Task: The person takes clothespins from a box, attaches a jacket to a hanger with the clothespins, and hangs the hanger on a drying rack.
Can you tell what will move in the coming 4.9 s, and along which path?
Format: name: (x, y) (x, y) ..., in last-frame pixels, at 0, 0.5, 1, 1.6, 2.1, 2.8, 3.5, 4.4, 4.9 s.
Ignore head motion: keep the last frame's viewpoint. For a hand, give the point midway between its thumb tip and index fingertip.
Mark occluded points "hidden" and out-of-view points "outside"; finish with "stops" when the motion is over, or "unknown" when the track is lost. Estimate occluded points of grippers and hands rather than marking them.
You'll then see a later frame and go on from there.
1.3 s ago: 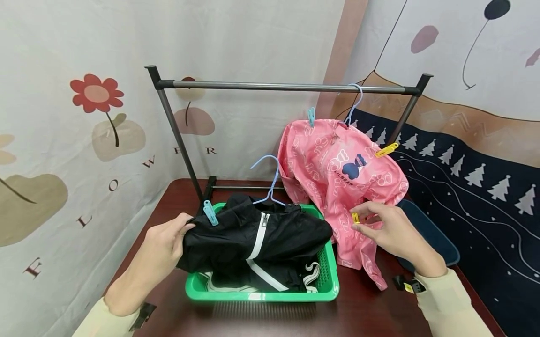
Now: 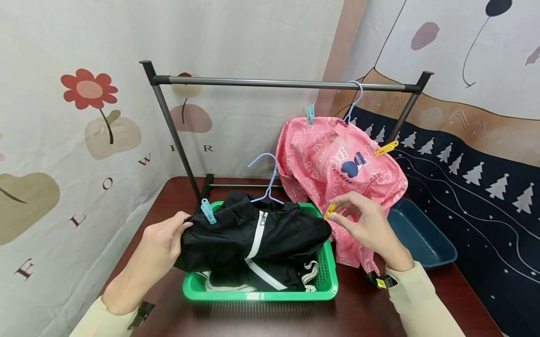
yellow clothespin: (329, 212) (322, 208) (318, 207) (315, 209) (309, 211) (306, 210) (307, 209) stops
left hand: (183, 227) (184, 226) (184, 226) (185, 225) (185, 224) (186, 224) (186, 223) (182, 218) (177, 215)
right hand: (325, 213) (319, 208) (317, 206) (314, 205) (307, 208) (302, 206) (306, 206) (307, 218) (304, 221)

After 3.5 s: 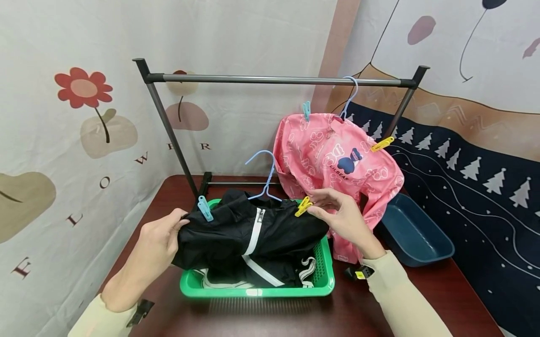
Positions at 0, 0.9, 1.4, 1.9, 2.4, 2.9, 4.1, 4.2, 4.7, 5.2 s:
black jacket with white zipper on a blue hanger: (251, 239) (249, 236) (248, 235) (249, 234) (253, 229) (256, 221) (262, 214) stops
yellow clothespin: (304, 206) (304, 205) (305, 204) (308, 200) (315, 196) (325, 190) (337, 187) stops
left hand: (182, 222) (178, 216) (173, 213) (173, 212) (174, 198) (168, 199) (186, 235) (187, 237) stops
right hand: (302, 203) (303, 216) (300, 218) (303, 215) (311, 213) (319, 208) (330, 206) stops

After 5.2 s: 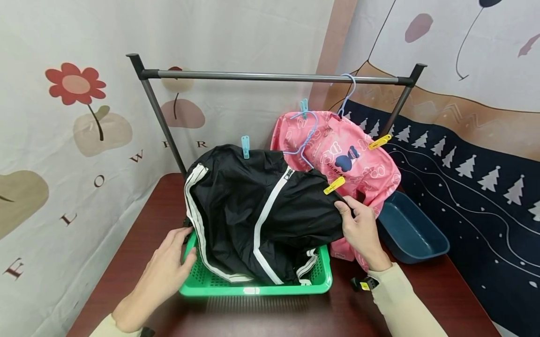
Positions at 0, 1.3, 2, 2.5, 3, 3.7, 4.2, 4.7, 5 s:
green plastic basket: (256, 252) (253, 252) (248, 252) (244, 252) (237, 251) (228, 252) stops
left hand: (185, 239) (181, 237) (175, 237) (172, 237) (165, 237) (154, 238) (152, 235) (182, 227) (206, 233)

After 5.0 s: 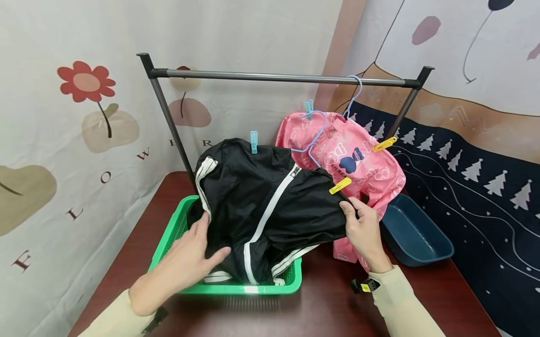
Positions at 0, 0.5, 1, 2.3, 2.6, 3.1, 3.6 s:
black jacket with white zipper on a blue hanger: (263, 211) (268, 213) (269, 213) (271, 215) (272, 218) stops
yellow clothespin: (340, 185) (338, 187) (337, 188) (337, 189) (334, 192) (329, 194) (328, 194)
left hand: (210, 231) (249, 241) (247, 241) (251, 254) (257, 259) (260, 260) unknown

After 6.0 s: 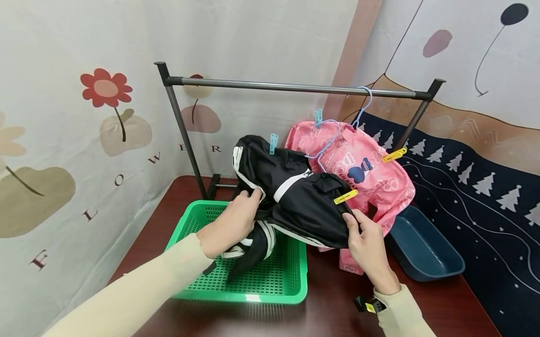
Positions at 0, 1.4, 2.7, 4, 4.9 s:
black jacket with white zipper on a blue hanger: (289, 203) (324, 186) (328, 201) (330, 203) (328, 198)
yellow clothespin: (346, 197) (380, 176) (374, 178) (375, 181) (374, 176)
left hand: (250, 205) (292, 179) (301, 217) (238, 182) (180, 144)
right hand: (336, 218) (369, 198) (369, 199) (369, 203) (370, 197)

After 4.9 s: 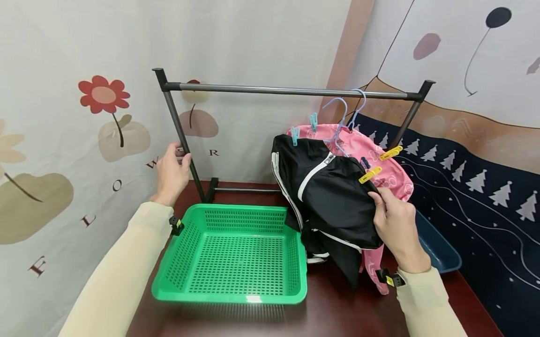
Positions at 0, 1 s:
black jacket with white zipper on a blue hanger: (326, 198) (323, 187)
yellow clothespin: (370, 175) (364, 152)
right hand: (367, 196) (361, 172)

